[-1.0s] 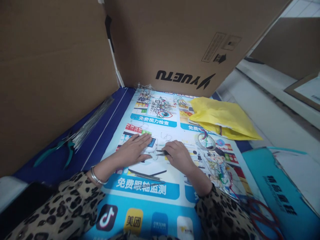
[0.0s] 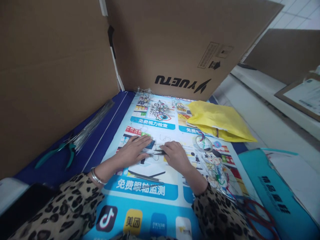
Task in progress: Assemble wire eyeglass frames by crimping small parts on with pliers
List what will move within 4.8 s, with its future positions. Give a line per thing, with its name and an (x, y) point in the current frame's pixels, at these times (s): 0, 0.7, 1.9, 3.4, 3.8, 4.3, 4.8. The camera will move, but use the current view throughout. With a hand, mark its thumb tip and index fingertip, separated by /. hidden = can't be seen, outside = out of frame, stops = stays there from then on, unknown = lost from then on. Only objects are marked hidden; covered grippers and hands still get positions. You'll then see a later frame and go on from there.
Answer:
small black snips with yellow handle: (162, 153) (154, 161) (153, 160) (156, 141) (155, 143) (153, 144) (151, 143)
left hand: (148, 155)/(153, 140) (141, 140)/(142, 134) (140, 142)/(142, 136) (141, 141)/(143, 141) (141, 141)/(144, 141) (141, 142)/(144, 142) (140, 144)/(143, 144)
right hand: (166, 153)/(160, 147) (157, 160)/(151, 154) (156, 161)/(150, 156) (156, 143)/(153, 140) (155, 144)/(152, 141) stops

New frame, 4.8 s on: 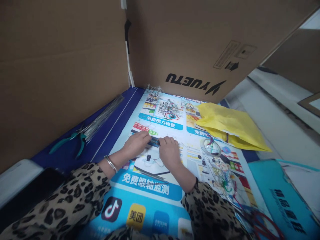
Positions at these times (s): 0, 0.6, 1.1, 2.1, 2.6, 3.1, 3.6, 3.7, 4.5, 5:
small black snips with yellow handle: (158, 141) (159, 141) (160, 140) (160, 140) (162, 141) (160, 143) (161, 143) (164, 143) (169, 152) (165, 155)
left hand: (147, 141)/(150, 142) (150, 145)/(153, 142) (146, 151)/(151, 147) (148, 152)/(153, 147) (151, 152)/(155, 145) (151, 151)/(155, 147) (152, 151)/(154, 146) (152, 151)/(155, 146) (145, 147)/(147, 143) (143, 146)/(146, 141)
right hand: (162, 145)/(159, 142) (163, 144)/(161, 141) (163, 144)/(161, 139) (162, 144)/(161, 141) (163, 143)/(161, 141) (157, 144)/(158, 142) (160, 144)/(158, 143) (161, 143)/(160, 141) (168, 153)/(165, 150) (167, 156)/(161, 153)

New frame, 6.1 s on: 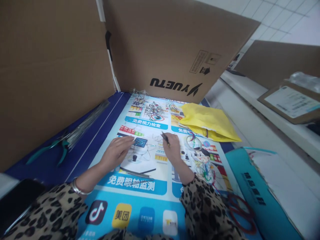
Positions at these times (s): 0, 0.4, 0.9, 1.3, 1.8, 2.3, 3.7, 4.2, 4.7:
small black snips with yellow handle: (166, 139) (161, 142) (171, 139) (161, 141) (156, 141) (142, 156) (147, 152) (218, 171) (217, 179)
left hand: (129, 148)/(136, 142) (137, 155)/(142, 147) (143, 146)/(148, 140) (140, 145)/(143, 137) (140, 147)/(143, 138) (140, 144)/(143, 137) (138, 155)/(140, 152) (142, 161)/(145, 155) (141, 160)/(144, 155)
right hand: (165, 140)/(163, 135) (162, 145)/(159, 139) (171, 142)/(169, 137) (161, 142)/(159, 139) (158, 144)/(156, 141) (146, 157)/(142, 152) (147, 153)/(145, 150) (214, 174)/(214, 175) (212, 182)/(216, 183)

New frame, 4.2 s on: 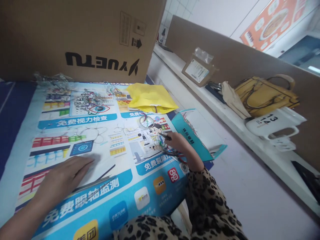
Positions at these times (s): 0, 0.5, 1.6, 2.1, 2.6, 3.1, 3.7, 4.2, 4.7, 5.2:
small black snips with yellow handle: (167, 137) (169, 143) (172, 138) (165, 143) (170, 135) (177, 133) (180, 136) (136, 148) (126, 156) (124, 155)
thin wire piece with green thread: hidden hidden hidden hidden hidden hidden (170, 141) (108, 162) (108, 166) (110, 165)
left hand: (91, 168)/(95, 159) (89, 169)/(94, 160) (90, 168)/(95, 159) (90, 168)/(95, 159) (90, 167)/(94, 159) (90, 166)/(94, 158) (91, 166)/(95, 159) (99, 169)/(104, 163) (104, 170)/(108, 167) (105, 167)/(112, 165)
right hand: (166, 140)/(166, 141) (166, 147)/(169, 146) (168, 140)/(169, 142) (164, 146)/(166, 147) (169, 138)/(167, 138) (172, 137)/(172, 137) (173, 139)/(174, 138) (126, 158)/(129, 156) (116, 165)/(119, 163) (115, 165)/(116, 159)

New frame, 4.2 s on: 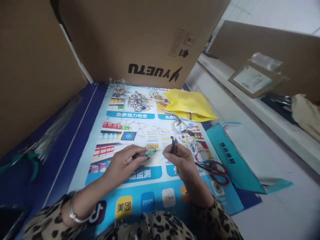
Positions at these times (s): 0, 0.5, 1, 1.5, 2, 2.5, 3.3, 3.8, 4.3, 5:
small black snips with yellow handle: (174, 147) (164, 152) (162, 151) (166, 150) (181, 145) (172, 150) (167, 153) (169, 152) (167, 154) (178, 146)
thin wire piece with green thread: (150, 153) (149, 156) (150, 156) (157, 154) (154, 146) (154, 148) (151, 154) (151, 152) (151, 151) (149, 144)
left hand: (144, 156)/(147, 152) (146, 158)/(148, 157) (147, 156)/(150, 156) (158, 152)/(155, 158) (148, 143)/(149, 148) (149, 144)/(151, 147) (147, 142)/(145, 146) (142, 141)/(141, 143) (143, 142)/(142, 146) (141, 143)/(142, 145)
right hand: (165, 154)/(167, 154) (156, 157)/(157, 157) (154, 157)/(154, 153) (160, 153)/(163, 156) (175, 145)/(176, 147) (163, 149)/(164, 149) (157, 153)/(158, 156) (159, 153)/(161, 156) (156, 156)/(159, 159) (173, 145)/(176, 148)

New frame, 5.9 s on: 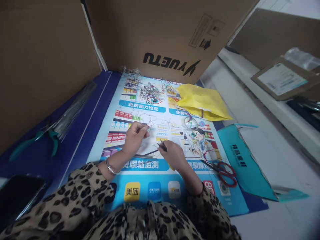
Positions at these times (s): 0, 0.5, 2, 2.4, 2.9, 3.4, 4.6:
small black snips with yellow handle: (163, 147) (177, 138) (187, 141) (170, 146) (175, 145) (176, 146) (175, 148)
thin wire piece with green thread: (149, 129) (151, 127) (157, 135) (158, 141) (163, 141) (165, 146) (165, 145)
left hand: (148, 127)/(146, 129) (150, 127)/(146, 130) (157, 136)/(153, 137) (159, 139)/(156, 141) (158, 145)/(164, 144) (162, 151)/(168, 152) (164, 147)/(163, 148)
right hand: (160, 148)/(163, 150) (174, 138)/(174, 139) (181, 137)/(180, 137) (161, 144)/(161, 143) (167, 140)/(166, 140) (167, 142)/(166, 144) (168, 144)/(166, 145)

